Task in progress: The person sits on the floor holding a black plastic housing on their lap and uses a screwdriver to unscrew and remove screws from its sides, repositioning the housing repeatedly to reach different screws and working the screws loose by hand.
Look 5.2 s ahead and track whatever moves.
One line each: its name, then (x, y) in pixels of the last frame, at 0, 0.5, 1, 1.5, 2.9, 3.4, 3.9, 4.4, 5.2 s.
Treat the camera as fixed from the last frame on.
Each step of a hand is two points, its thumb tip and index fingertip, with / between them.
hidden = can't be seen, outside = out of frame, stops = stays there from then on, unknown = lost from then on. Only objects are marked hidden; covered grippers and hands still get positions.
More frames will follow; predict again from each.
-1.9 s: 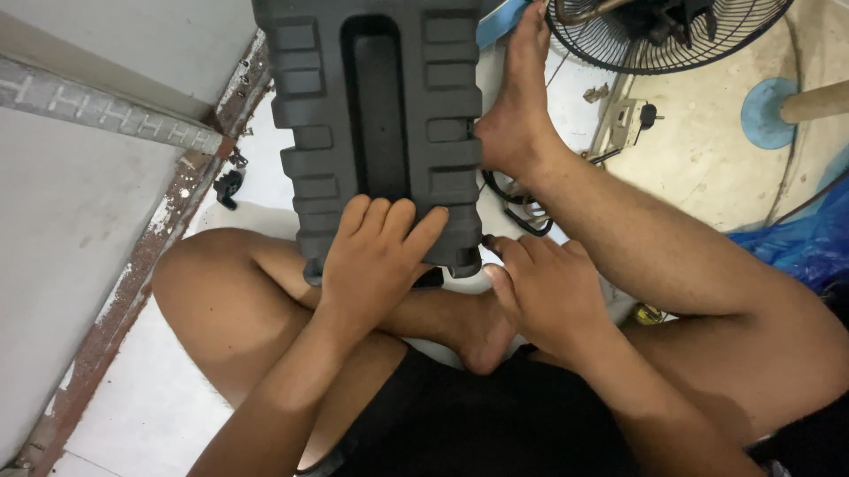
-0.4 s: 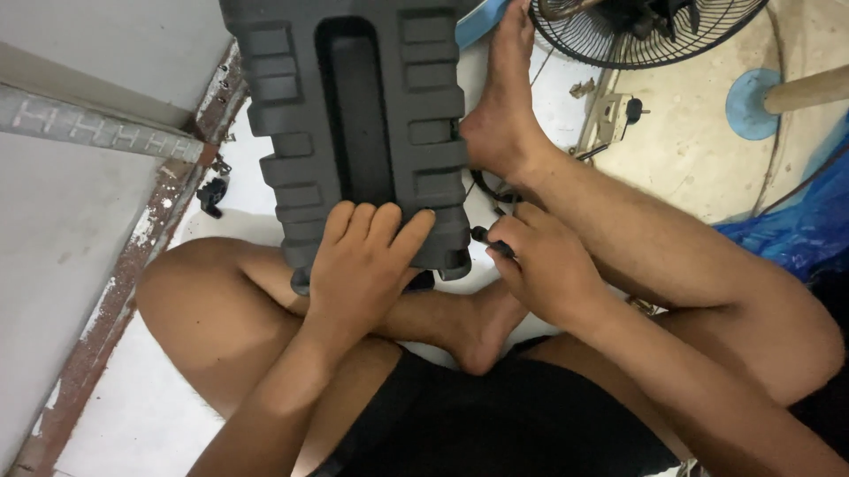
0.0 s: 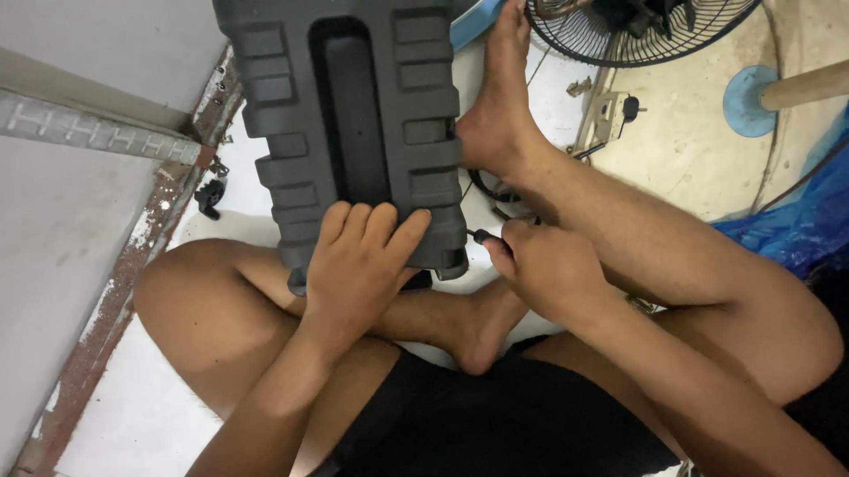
black-handled screwdriver: (490, 241) (499, 250) (494, 248) (488, 247) (477, 247) (481, 242) (481, 237) (468, 238) (483, 238)
right hand: (487, 246)/(517, 249) (495, 260)/(493, 238) (488, 259)/(494, 242) (482, 260)/(490, 245) (474, 258)/(478, 246) (479, 251)/(488, 237) (490, 237)/(518, 245) (495, 252)/(474, 243) (491, 248)/(491, 226)

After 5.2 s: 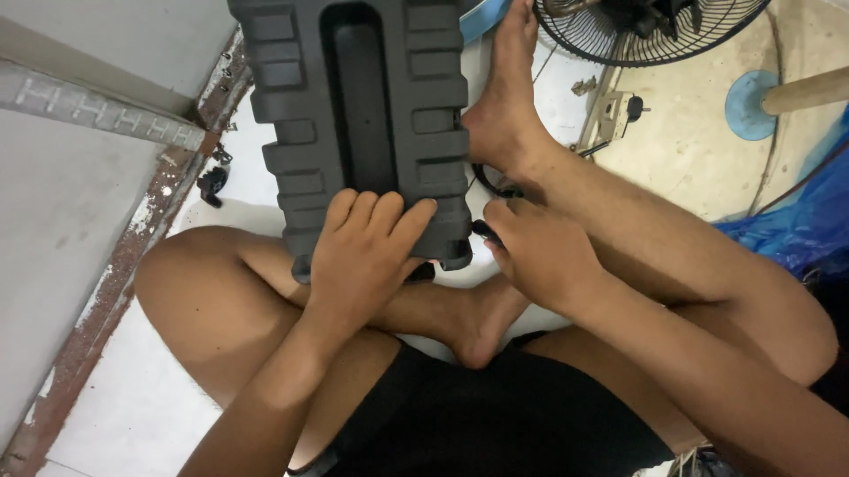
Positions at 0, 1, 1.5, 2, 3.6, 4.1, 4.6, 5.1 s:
black ribbed plastic housing: (362, 113) (359, 112) (363, 107) (381, 117) (421, 96) stops
black-handled screwdriver: (488, 233) (489, 227) (534, 219) (517, 218) (535, 283) (586, 184) (602, 196) (586, 196)
left hand: (422, 247)/(431, 197) (423, 248)/(428, 199) (421, 248)/(432, 196) (429, 256)/(436, 208) (577, 323)/(585, 303) unknown
right hand: (495, 243)/(497, 221) (485, 224)/(513, 235) (530, 226)/(537, 219) (521, 222)/(505, 217) (499, 23)/outside (475, 17)/outside (472, 58)/outside (463, 63)/outside

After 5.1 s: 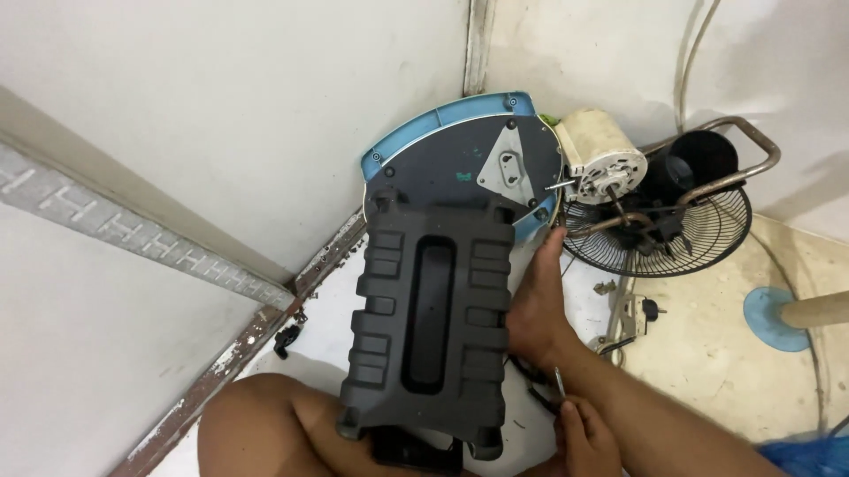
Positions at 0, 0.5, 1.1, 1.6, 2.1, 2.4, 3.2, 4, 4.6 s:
black-handled screwdriver: (562, 394) (563, 397) (558, 402) (528, 461) (516, 439) (511, 439) (514, 438) (510, 428) (505, 433)
left hand: (573, 412)/(561, 412) (566, 417)/(557, 404) outside (443, 410)/(439, 378) (445, 398)/(438, 373) (438, 402)/(434, 378) stops
right hand: (468, 290)/(526, 207) (468, 290)/(524, 207) (511, 267)/(546, 227) (457, 305)/(540, 249) (463, 295)/(532, 244) (474, 284)/(534, 243) (534, 262)/(531, 236) (533, 262)/(520, 232) (536, 259)/(519, 235)

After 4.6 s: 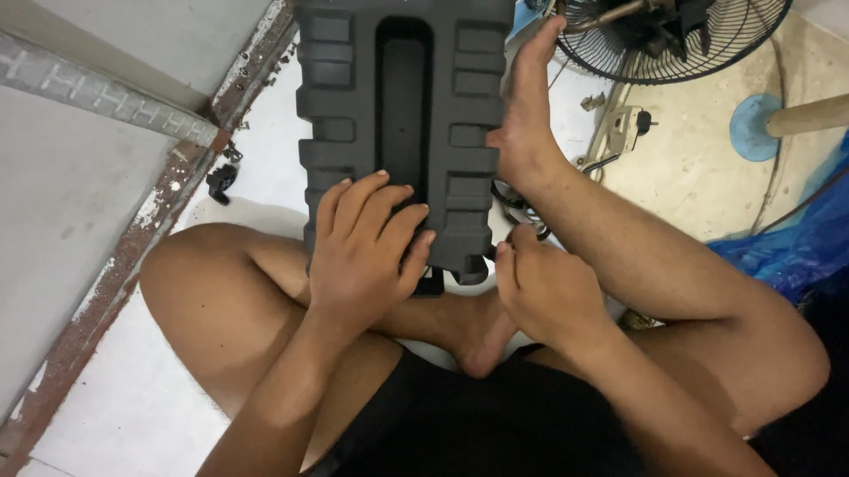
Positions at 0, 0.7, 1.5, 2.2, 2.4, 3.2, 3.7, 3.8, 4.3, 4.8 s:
black-handled screwdriver: (496, 254) (503, 250) (505, 256) (503, 266) (513, 262) (503, 257) (502, 254) stops
right hand: (564, 30)/(525, 7) (513, 61)/(541, 9) (567, 36)/(531, 4) (575, 31)/(523, 15) (561, 37)/(532, 3) (452, 97)/(551, 13) (538, 47)/(542, 10) (462, 88)/(545, 20) (559, 41)/(540, 8) (462, 88)/(541, 17)

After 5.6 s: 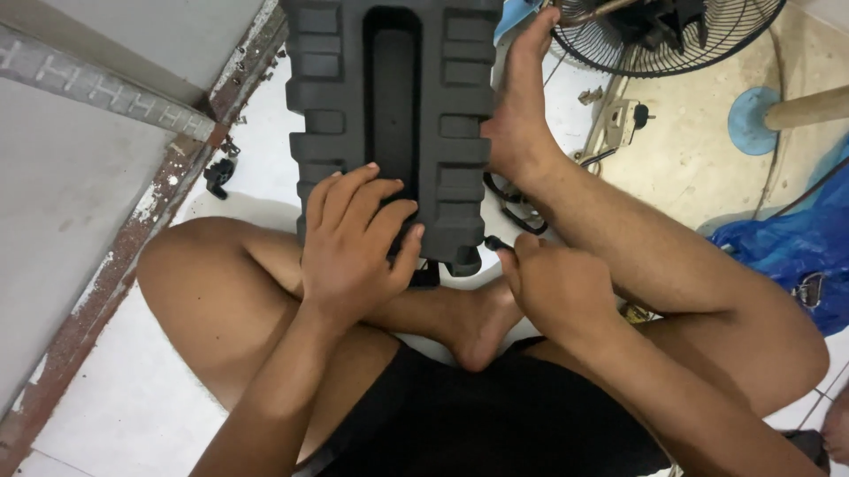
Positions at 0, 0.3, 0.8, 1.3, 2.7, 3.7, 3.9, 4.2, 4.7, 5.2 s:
black-handled screwdriver: (500, 246) (487, 244) (495, 246) (487, 238) (501, 229) (504, 231) (495, 230) (500, 222) (482, 226) (487, 236)
right hand: (548, 28)/outside (495, 44)/outside (471, 62)/(539, 2) (542, 27)/outside (551, 21)/outside (522, 29)/outside (533, 23)/outside (517, 32)/(535, 0) (436, 101)/(539, 7) (542, 26)/(527, 1)

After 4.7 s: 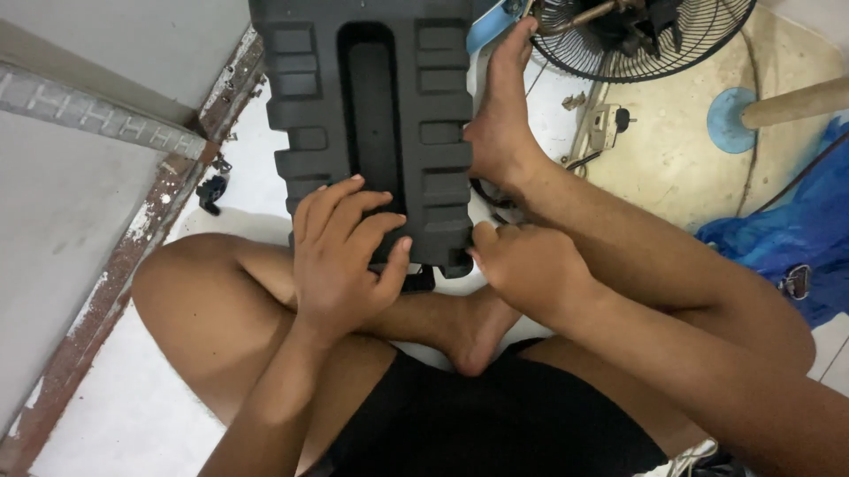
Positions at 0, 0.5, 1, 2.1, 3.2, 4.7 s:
black-handled screwdriver: (475, 233) (480, 243) (482, 238) (481, 244) (485, 241) (489, 246)
right hand: (426, 111)/(523, 19) (526, 38)/(512, 13) (425, 111)/(525, 18) (464, 64)/(546, 17) (459, 90)/(565, 8) (424, 125)/(518, 25)

